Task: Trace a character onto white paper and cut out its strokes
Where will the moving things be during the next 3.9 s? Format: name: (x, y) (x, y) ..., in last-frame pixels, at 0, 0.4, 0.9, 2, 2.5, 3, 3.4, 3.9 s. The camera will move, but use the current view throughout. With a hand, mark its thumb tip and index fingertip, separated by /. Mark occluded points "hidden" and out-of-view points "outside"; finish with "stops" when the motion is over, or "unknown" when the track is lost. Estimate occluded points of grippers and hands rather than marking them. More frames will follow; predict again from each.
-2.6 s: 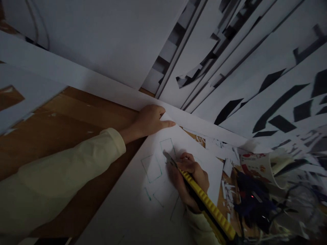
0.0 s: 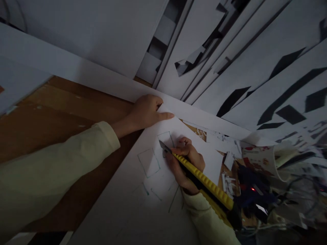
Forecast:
yellow utility knife: (200, 181) (202, 182) (217, 189) (204, 187) (203, 187) (203, 187) (203, 184) (207, 182)
right hand: (168, 155)/(172, 157) (171, 156)/(174, 154) (195, 163)/(196, 163) (175, 161)/(178, 159) unknown

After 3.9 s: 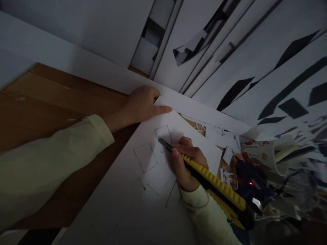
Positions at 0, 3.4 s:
white sheet with green traced outlines: (151, 191) (156, 198)

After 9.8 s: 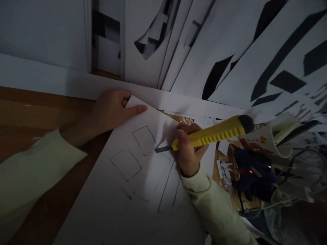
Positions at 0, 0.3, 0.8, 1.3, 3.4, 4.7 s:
yellow utility knife: (209, 135) (207, 135) (206, 133) (198, 129) (209, 140) (228, 150)
right hand: (179, 131)/(182, 136) (180, 132)/(180, 136) (180, 131)/(180, 138) (170, 130)/(173, 135) (174, 136)/(177, 140) (202, 127)/(208, 122)

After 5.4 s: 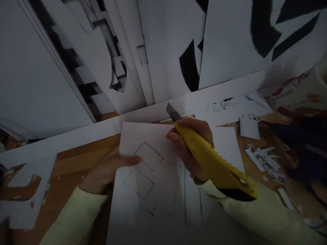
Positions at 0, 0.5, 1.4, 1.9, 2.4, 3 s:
yellow utility knife: (211, 160) (215, 159) (219, 157) (210, 145) (215, 149) (205, 149)
white sheet with green traced outlines: (171, 214) (172, 211) (173, 212) (172, 235) (171, 224) (170, 229)
left hand: (144, 158)/(144, 146) (143, 158)/(145, 147) (144, 158)/(145, 146) (142, 164)/(141, 149) (140, 163)/(140, 146) (138, 167)/(141, 147)
right hand: (171, 135)/(178, 125) (172, 134)/(179, 122) (174, 132)/(182, 120) (173, 134)/(179, 122) (173, 145)/(177, 141) (175, 140)/(171, 123)

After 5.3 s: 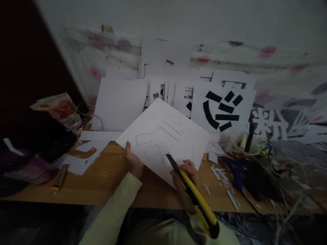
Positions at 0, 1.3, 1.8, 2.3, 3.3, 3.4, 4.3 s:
yellow utility knife: (194, 193) (159, 157) (159, 156) (159, 156) (160, 158) (160, 159) (161, 163)
white sheet with green traced outlines: (165, 141) hidden hidden (159, 131) stops
right hand: (173, 172)/(177, 169) (155, 149)/(153, 149) (154, 148)/(153, 149) (155, 148)/(153, 149) (156, 149)/(153, 151) (156, 149)/(154, 151) (159, 154)/(155, 157)

